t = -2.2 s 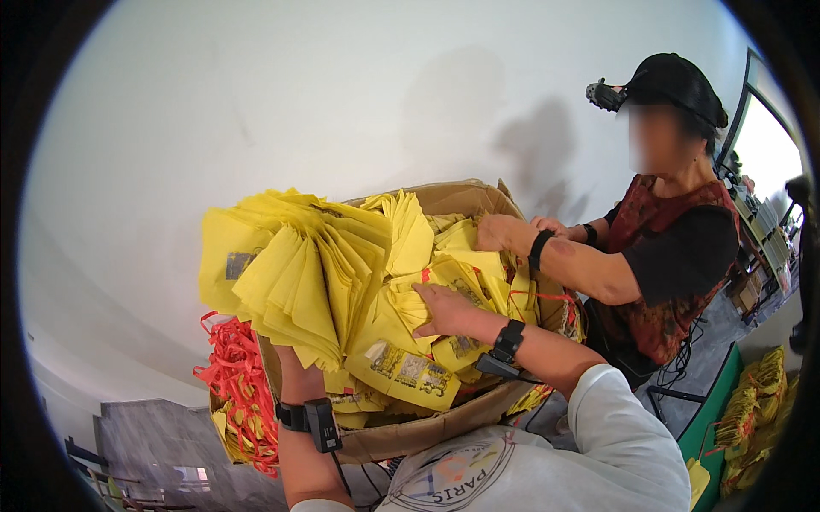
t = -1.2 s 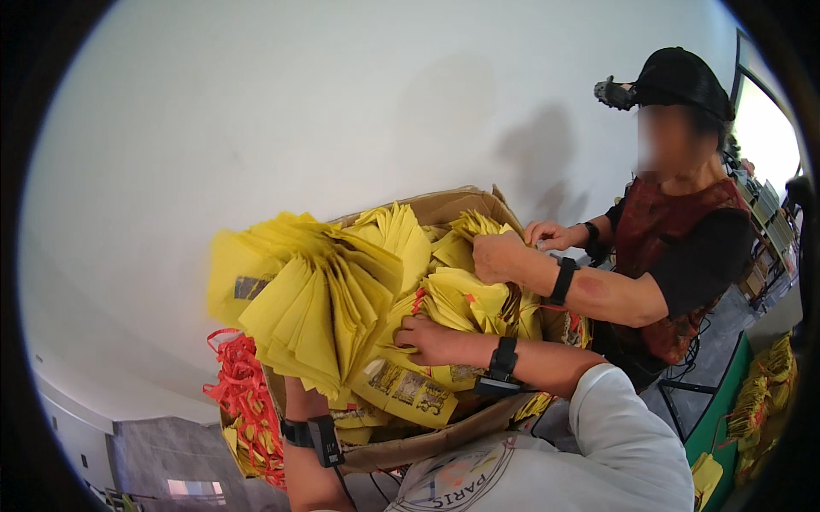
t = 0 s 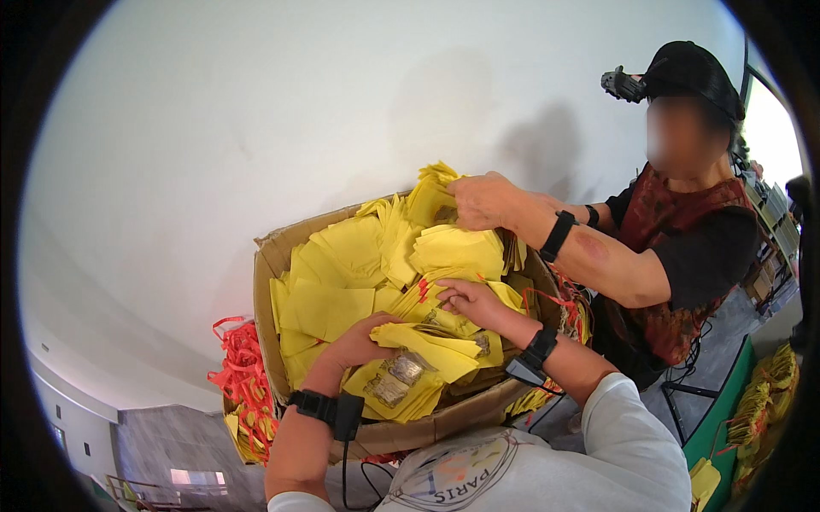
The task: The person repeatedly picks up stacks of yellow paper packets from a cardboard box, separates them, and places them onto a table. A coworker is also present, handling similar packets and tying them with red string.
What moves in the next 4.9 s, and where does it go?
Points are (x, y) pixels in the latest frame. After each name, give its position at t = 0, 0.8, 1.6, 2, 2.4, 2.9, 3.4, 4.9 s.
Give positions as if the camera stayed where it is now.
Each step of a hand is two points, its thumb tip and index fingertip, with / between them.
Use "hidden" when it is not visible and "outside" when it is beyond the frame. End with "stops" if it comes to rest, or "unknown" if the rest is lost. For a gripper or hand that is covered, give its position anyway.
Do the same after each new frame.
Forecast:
large fanned stack of yellow paper packets: (410, 369) (442, 369) (433, 353) (398, 350) (399, 352) (387, 358) (409, 361) (354, 320)
thin stack of yellow paper packets: (416, 301) (408, 313) (391, 301) (380, 295) (383, 299) (386, 305) (385, 315) hidden
left hand: (396, 355)/(403, 324) (426, 380)/(434, 347) (412, 358)/(420, 326) (421, 366)/(432, 338) (419, 359)/(430, 334) (378, 360)/(391, 339) (399, 368)/(413, 341) (343, 325)/(340, 298)
right hand: (452, 300)/(439, 281) (425, 297)/(418, 290) (411, 300)/(409, 290) (397, 288)/(398, 274) (402, 295)/(405, 282) (412, 298)/(409, 291) (418, 319)/(412, 301) (442, 287)/(424, 285)

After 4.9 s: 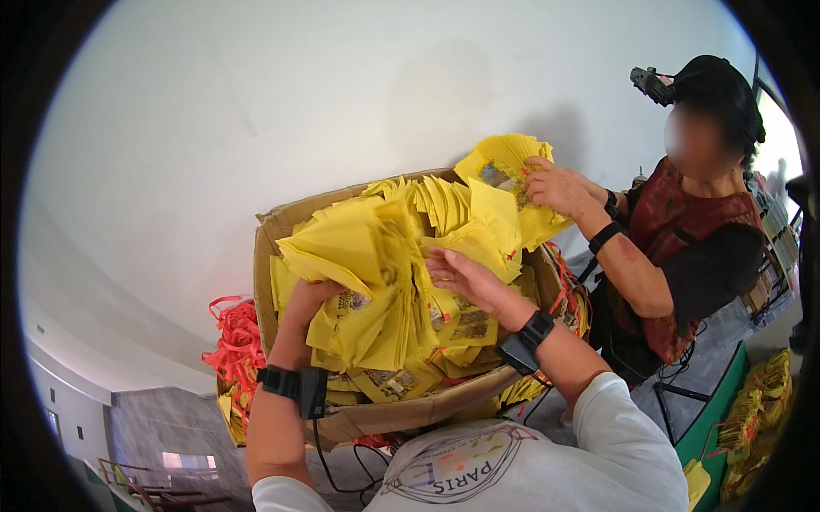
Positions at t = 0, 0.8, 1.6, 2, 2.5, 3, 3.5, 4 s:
large fanned stack of yellow paper packets: (359, 282) (354, 272) (344, 264) (330, 258) (277, 256) (224, 255) (239, 261) (246, 267)
left hand: (348, 284)/(346, 260) (331, 280)/(344, 272) (332, 273)/(347, 267) (325, 279)/(338, 272) (294, 299)/(284, 286) (275, 345)/(266, 329) (284, 339)/(279, 333) (283, 335)/(271, 317)
right hand: (447, 252)/(429, 253) (394, 249)/(391, 243) (391, 241)/(371, 243) (397, 235)/(385, 234) (453, 229)/(454, 249) (366, 313)/(358, 282) (432, 175)/(422, 176) (329, 238)/(343, 203)

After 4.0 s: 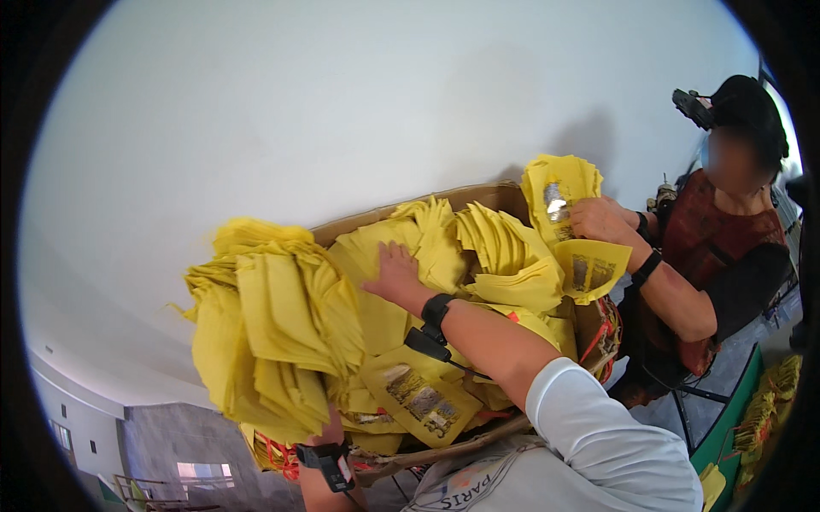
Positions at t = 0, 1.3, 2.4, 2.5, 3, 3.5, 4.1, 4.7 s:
large fanned stack of yellow paper packets: (273, 326) (278, 327) (283, 326) (284, 326) (285, 328) (288, 329) (287, 322) (303, 339)
small stack of yellow foil-printed packets: (512, 246) (512, 246) (512, 246) (512, 246) (527, 266) (527, 280) (535, 275) (532, 228)
right hand: (367, 285)/(381, 241) (507, 238)/(524, 197) (554, 282)/(551, 257) (545, 299)/(544, 259) (543, 263)/(539, 234) (545, 302)/(534, 253) (559, 274)/(552, 249) (569, 207)/(554, 201)

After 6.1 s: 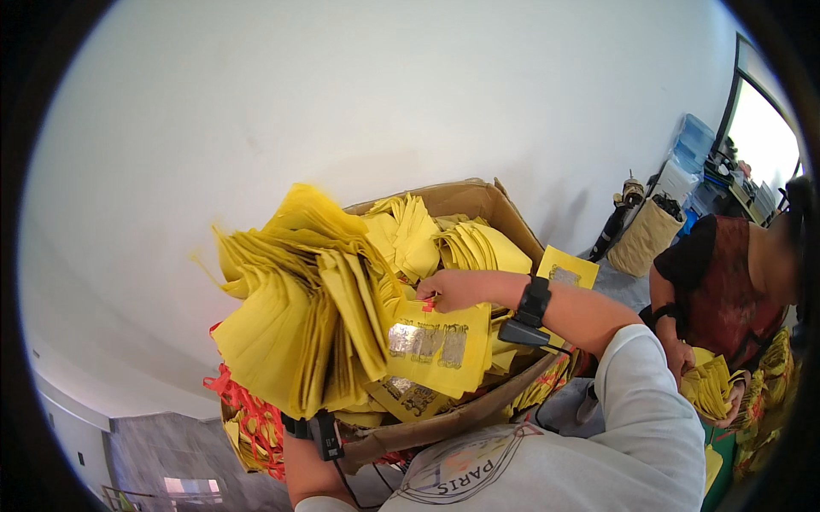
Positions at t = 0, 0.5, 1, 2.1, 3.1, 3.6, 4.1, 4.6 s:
large fanned stack of yellow paper packets: (305, 307) (306, 310) (315, 306) (407, 330) (421, 319) (413, 311) (437, 299) (498, 283)
left hand: (304, 364)/(292, 352) (304, 364)/(293, 354) (295, 342)/(285, 332) (405, 319)/(404, 301) (387, 370)/(382, 326) (395, 349)/(383, 316) (421, 297)/(404, 270) (480, 282)/(462, 249)
right hand: (440, 310)/(420, 302) (392, 301)/(379, 294) (481, 389)/(477, 376) (456, 299)/(442, 315) (472, 286)/(436, 296) (490, 263)/(456, 266) (463, 275)/(465, 244) (518, 274)/(503, 229)

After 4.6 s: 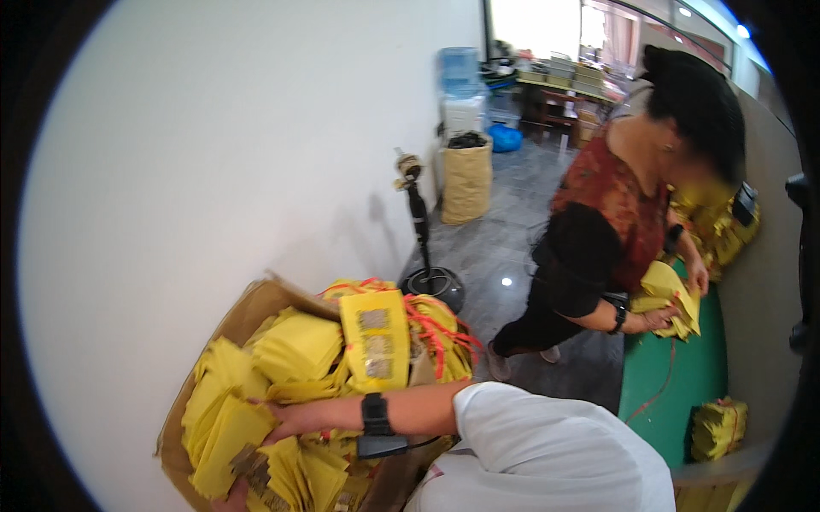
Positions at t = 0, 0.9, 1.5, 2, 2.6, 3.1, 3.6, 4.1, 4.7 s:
large fanned stack of yellow paper packets: (263, 461) (359, 449) hidden (715, 419) (654, 457) (649, 471) (690, 454) outside outside
left hand: (243, 478)/(218, 456) outside/(258, 508) outside/(291, 508) (233, 466)/(245, 435) (224, 510)/(221, 486) outside outside outside outside
right hand: (266, 449)/(242, 399) outside/(384, 493) (702, 428)/(705, 405) (681, 394)/(685, 388) (675, 407)/(672, 405) (657, 419)/(652, 418) (638, 414)/(643, 412) (631, 442)/(623, 447) (230, 410)/(227, 355)

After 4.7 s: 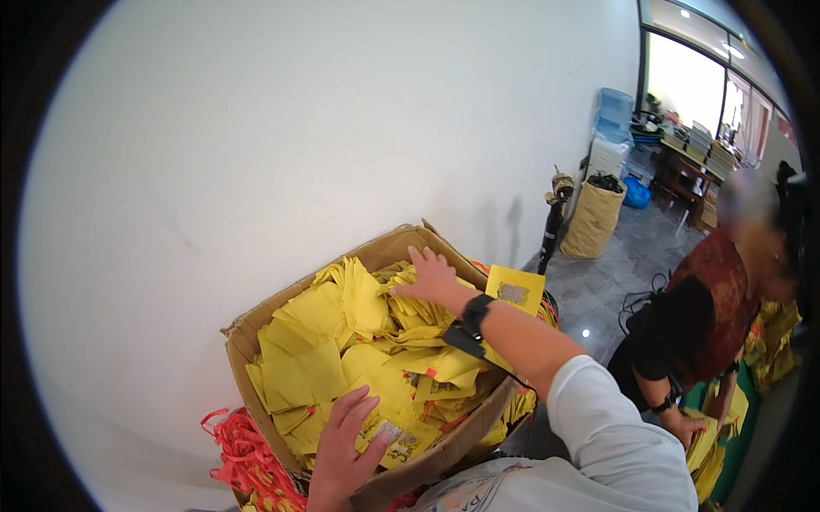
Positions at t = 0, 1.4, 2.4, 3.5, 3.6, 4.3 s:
medium stack of yellow foil-printed packets: (416, 288) (438, 238) (380, 322) (321, 319) (320, 317) (372, 325)
single yellow packet with foil patches: (512, 297) (512, 297) (512, 297) (512, 297) (512, 297) (451, 292)
left hand: (386, 437)/(377, 402) (466, 378)/(448, 363) (355, 350)/(348, 334) (336, 329)/(330, 324) (334, 327)/(330, 324) (362, 336)/(350, 330)
right hand: (397, 293)/(414, 248) (486, 230)/(469, 192) (440, 299)/(421, 283) (491, 269)/(501, 232) (499, 272)/(509, 239) (456, 251)/(454, 247)

